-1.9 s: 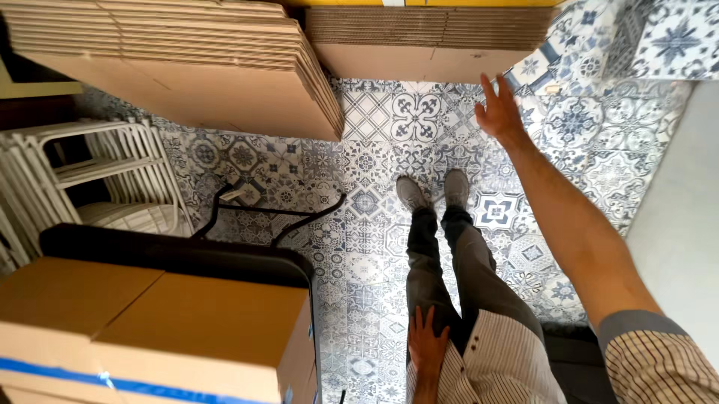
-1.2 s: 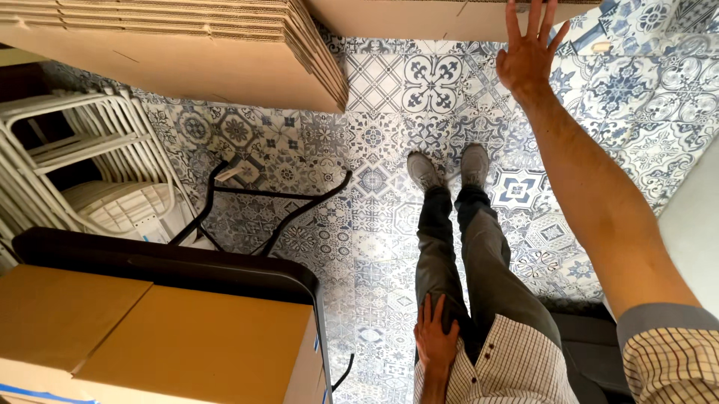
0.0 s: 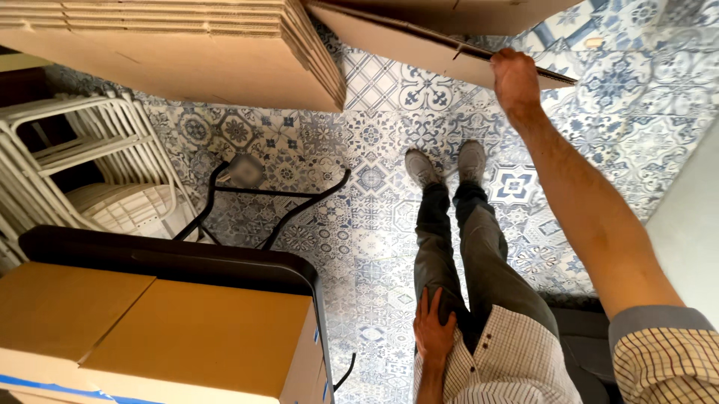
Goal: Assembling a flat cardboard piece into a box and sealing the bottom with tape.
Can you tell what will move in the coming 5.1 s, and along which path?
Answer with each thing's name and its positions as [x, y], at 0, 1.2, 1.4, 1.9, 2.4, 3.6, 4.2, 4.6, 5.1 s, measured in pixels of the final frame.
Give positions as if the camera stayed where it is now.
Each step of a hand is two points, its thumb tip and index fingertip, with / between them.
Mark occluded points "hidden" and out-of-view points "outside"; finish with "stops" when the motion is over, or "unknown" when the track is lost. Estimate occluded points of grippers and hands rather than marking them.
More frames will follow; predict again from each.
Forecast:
brown cardboard box with small black logo: [433, 50] [557, 128] [571, 200] [506, 241] [346, 363] outside outside outside outside
left hand: [452, 315]/[439, 287] [334, 267]/[326, 225] [330, 316]/[350, 320] [353, 365]/[354, 371] outside outside outside outside outside
right hand: [501, 65]/[494, 74] outside outside outside [428, 329]/[409, 315] outside outside outside outside

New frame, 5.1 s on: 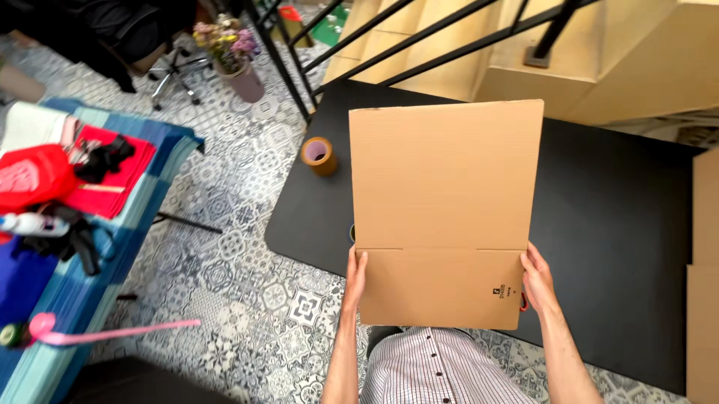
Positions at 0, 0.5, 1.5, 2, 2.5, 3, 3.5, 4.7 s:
brown cardboard box with small black logo: [443, 213] [467, 221] [455, 172] [429, 159] [432, 160] [439, 150] [481, 144] [481, 152]
left hand: [369, 250]/[357, 241] [391, 231]/[388, 212] [439, 186]/[435, 188] [436, 145]/[433, 137] [434, 151]/[433, 131] [398, 145]/[400, 116] [399, 155]/[406, 133] [401, 143]/[417, 124]
right hand: [520, 252]/[520, 237] [536, 248]/[539, 231] [460, 184]/[476, 158] [425, 166]/[436, 151] [431, 166]/[444, 151] [465, 167]/[474, 150] [549, 154]/[557, 142] [548, 169]/[574, 137]

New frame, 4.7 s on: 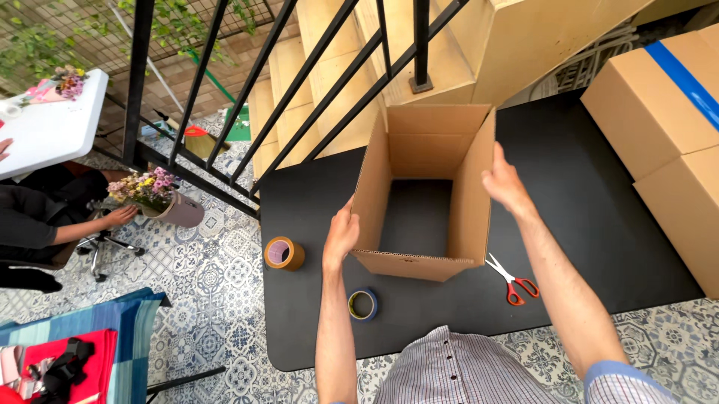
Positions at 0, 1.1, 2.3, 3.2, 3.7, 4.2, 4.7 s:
brown cardboard box with small black logo: [425, 193] [414, 185] [410, 189] [405, 188] stops
left hand: [354, 223]/[358, 197] [344, 202]/[337, 181] [346, 196]/[353, 212] [407, 240]/[385, 251] [437, 246]/[419, 247] [432, 220]/[418, 220] [421, 218]/[413, 202]
right hand: [486, 178]/[490, 142] [462, 148]/[460, 136] [466, 171]/[464, 156] [456, 174]/[451, 161] [458, 174]/[453, 159] [457, 173]/[455, 157] [462, 173]/[459, 157]

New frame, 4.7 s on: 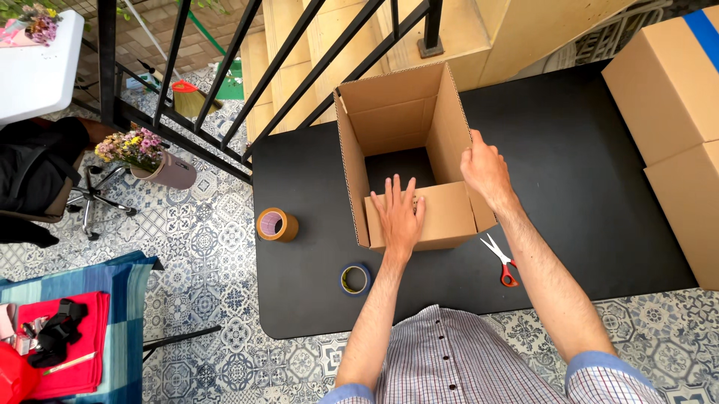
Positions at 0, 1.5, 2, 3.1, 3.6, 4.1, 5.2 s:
left hand: [422, 199]/[415, 181] [453, 246]/[432, 196] [453, 246]/[431, 196] [452, 246]/[433, 200] [337, 247]/[337, 218] [365, 224]/[349, 186] [415, 213]/[406, 184]
right hand: [471, 153]/[468, 135] [391, 108]/[388, 70] [390, 130]/[386, 89] [395, 166]/[396, 143] [398, 169]/[396, 146] [398, 169]/[396, 146] [410, 157]/[400, 144]

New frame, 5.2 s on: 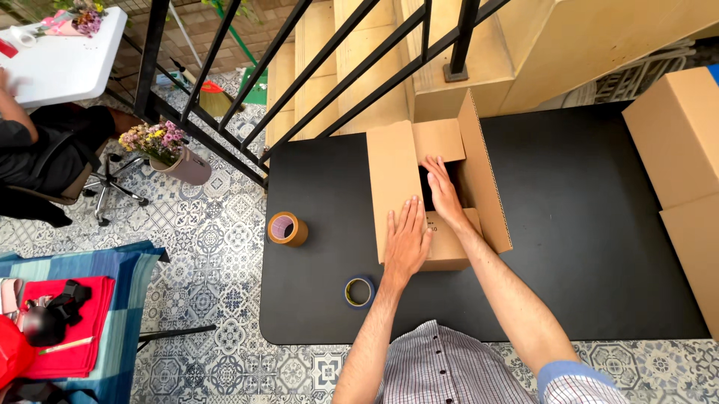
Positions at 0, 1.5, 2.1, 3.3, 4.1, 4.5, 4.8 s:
brown cardboard box with small black logo: [433, 189] [425, 186] [420, 189] [424, 193] [425, 194] [423, 200] [423, 209]
left hand: [430, 230]/[423, 201] [426, 231]/[421, 203] [424, 229]/[422, 201] [448, 268]/[437, 220] [444, 271]/[442, 238] [357, 272]/[361, 282] [372, 308]/[366, 305]
right hand: [429, 174]/[420, 161] [467, 166]/[471, 138] [422, 188]/[422, 161] [413, 155]/[419, 131] [409, 163]/[418, 128] [406, 170]/[417, 135] [406, 177]/[418, 141]

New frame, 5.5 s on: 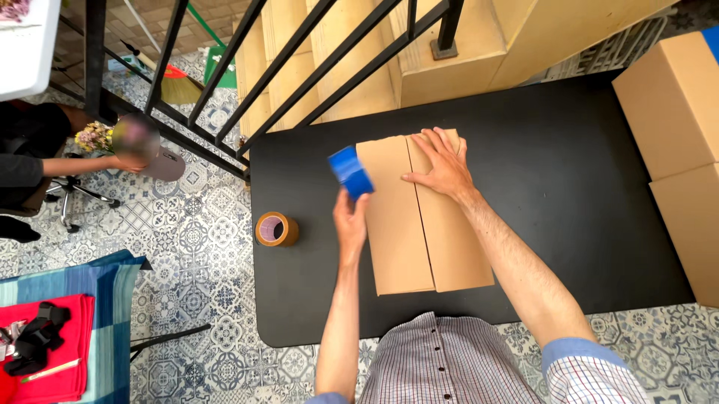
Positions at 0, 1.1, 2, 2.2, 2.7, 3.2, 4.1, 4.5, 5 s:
blue tape roll: [351, 173] [409, 171] [411, 179] stops
left hand: [369, 194]/[360, 182] [423, 199]/[413, 180] [427, 203]/[419, 190] stops
right hand: [401, 179]/[412, 138] [421, 161]/[410, 140] [419, 175]/[418, 172] [418, 172]/[421, 171] [420, 173]/[424, 171] [421, 178]/[421, 164] [423, 183]/[421, 168] [423, 184]/[429, 178] [413, 187]/[404, 172]

